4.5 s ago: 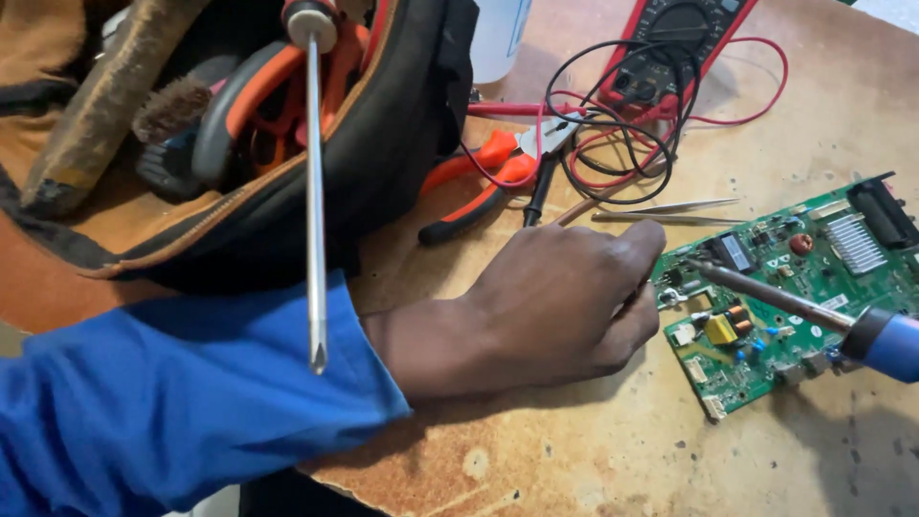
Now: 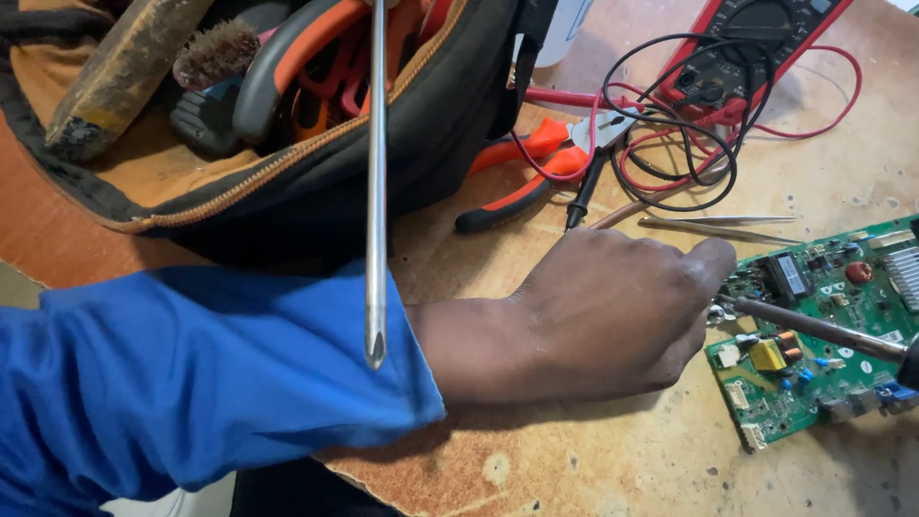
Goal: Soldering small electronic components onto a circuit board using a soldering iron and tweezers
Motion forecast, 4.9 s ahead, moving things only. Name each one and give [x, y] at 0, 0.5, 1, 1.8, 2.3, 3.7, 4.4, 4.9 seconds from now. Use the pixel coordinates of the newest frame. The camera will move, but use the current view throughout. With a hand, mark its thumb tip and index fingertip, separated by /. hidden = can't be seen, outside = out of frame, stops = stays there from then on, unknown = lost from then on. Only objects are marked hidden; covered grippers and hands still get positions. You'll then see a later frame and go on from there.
soldering iron with blue and grey handle: hidden hidden [916, 397] [876, 396] [874, 394] [876, 394] [868, 401] [849, 407]
left hand: [686, 306]/[688, 285] [713, 278]/[699, 267] [756, 275]/[758, 275] [731, 279]/[756, 281] [745, 276]/[754, 283] [773, 287]/[757, 278] [771, 297]/[770, 296] [783, 309]/[776, 293]

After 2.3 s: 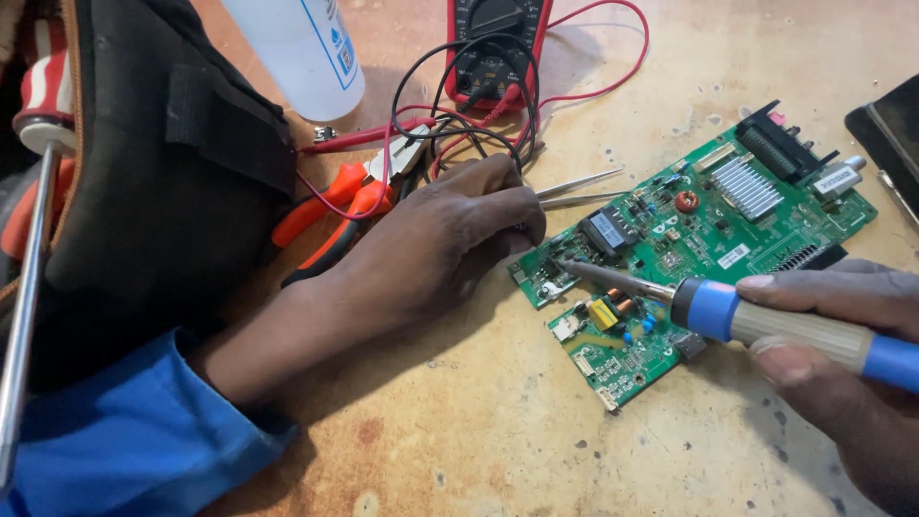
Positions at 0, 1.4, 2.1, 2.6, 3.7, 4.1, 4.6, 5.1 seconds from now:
soldering iron with blue and grey handle: [705, 307] [711, 306] [709, 314] [708, 324] [718, 320] stops
left hand: [523, 240]/[533, 244] [537, 245]/[523, 241] [551, 252]/[545, 252] [559, 261]/[546, 249] [544, 253]/[552, 249] [517, 255]/[545, 244] [520, 252]/[544, 248] [511, 233]/[536, 223]
right hand: [771, 343]/[753, 284] [781, 339]/[764, 279] [776, 350]/[757, 292] [770, 376]/[755, 315] [783, 375]/[764, 297] [782, 366]/[764, 297] stops

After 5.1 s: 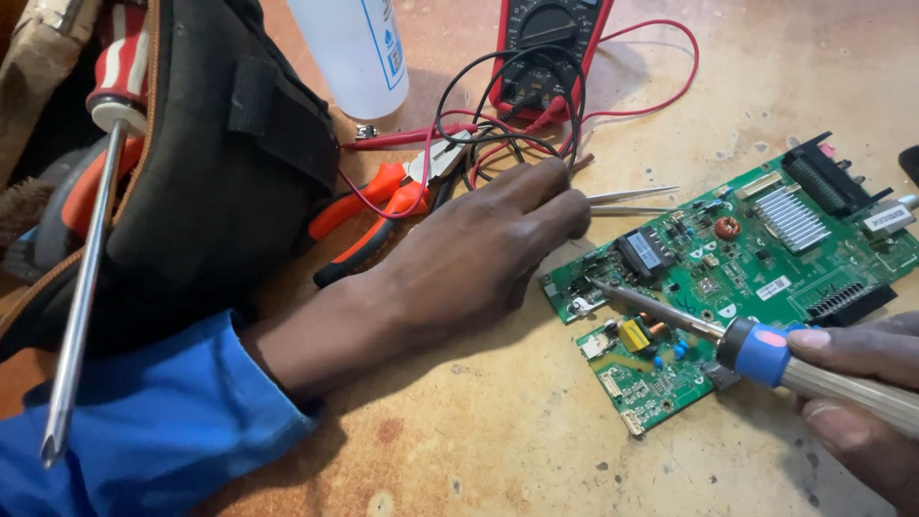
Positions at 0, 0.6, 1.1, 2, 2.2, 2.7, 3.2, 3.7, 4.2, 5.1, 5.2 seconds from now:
metal tweezers: [623, 203] [623, 203] [623, 203] [623, 203] [623, 203] [623, 203] [621, 205] [599, 180] [542, 173] [531, 183] [530, 184]
green circuit board: [727, 281] [727, 281] [750, 290] stops
left hand: [544, 243]/[570, 234] [509, 286]/[553, 264] [559, 275]/[567, 266] [553, 242]/[516, 237] [533, 230]/[525, 223] [569, 229]/[577, 231] [578, 208]/[578, 204] [591, 162]/[568, 163] [553, 105]/[539, 117] [540, 155]/[525, 151] [535, 153]/[527, 151]
right hand: [821, 402]/[799, 333] [815, 407]/[795, 340] [857, 401]/[807, 335] [830, 420]/[785, 356] [832, 417]/[787, 355] [828, 408]/[792, 348] [823, 405]/[786, 350] [821, 412]/[783, 360] [823, 408]/[784, 347] stops

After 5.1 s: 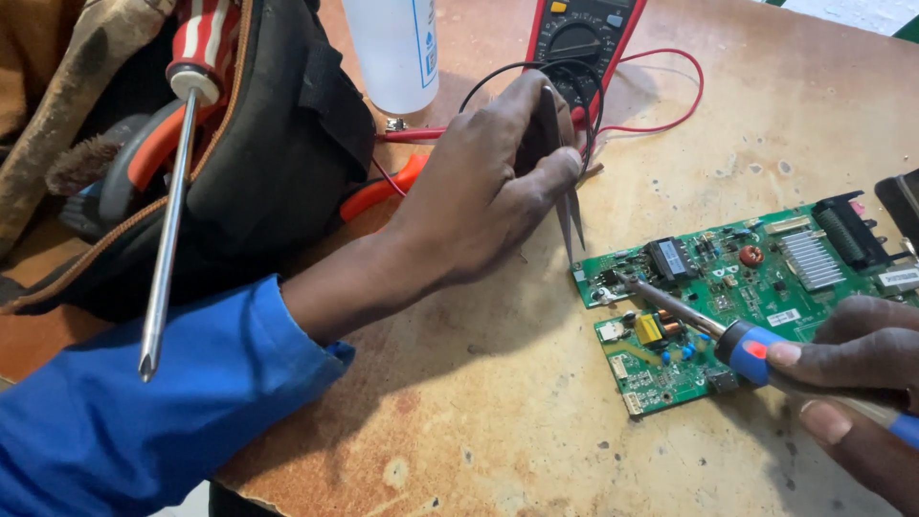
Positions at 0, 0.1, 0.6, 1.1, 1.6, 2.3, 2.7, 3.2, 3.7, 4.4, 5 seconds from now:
metal tweezers: [563, 180] [563, 180] [567, 165] [569, 177] [568, 187] [565, 191] [572, 193] [574, 195] [572, 212] [576, 219] [578, 217]
left hand: [573, 155]/[558, 151] [568, 153]/[560, 150] [574, 146]/[567, 139] [561, 160]/[562, 148] [554, 171]/[566, 148] [549, 174]/[568, 124] [553, 186]/[587, 159] [558, 197]/[590, 181] [575, 195]/[579, 190] [558, 204]/[568, 200] [560, 204]/[566, 195]
right hand: [810, 410]/[777, 353] [809, 409]/[775, 352] [807, 403]/[778, 348] [812, 404]/[780, 344] [807, 402]/[781, 342] [811, 399]/[783, 346] [809, 397]/[780, 343] [807, 397]/[783, 342] [810, 405]/[779, 341] [813, 400]/[783, 338] [814, 401]/[785, 336]

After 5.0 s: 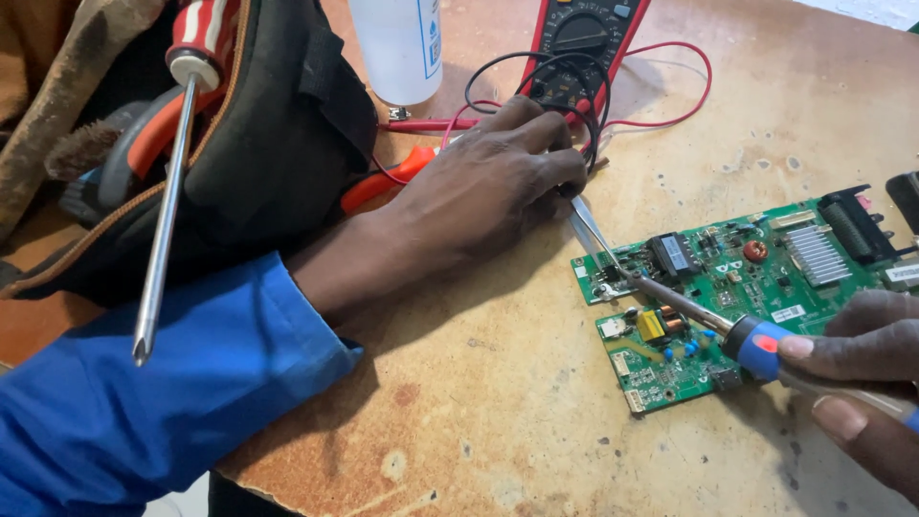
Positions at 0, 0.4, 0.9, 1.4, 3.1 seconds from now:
left hand: [565, 201]/[571, 192] [576, 206]/[570, 201] [578, 207]/[572, 199] [576, 213]/[575, 196] [586, 208]/[572, 194]

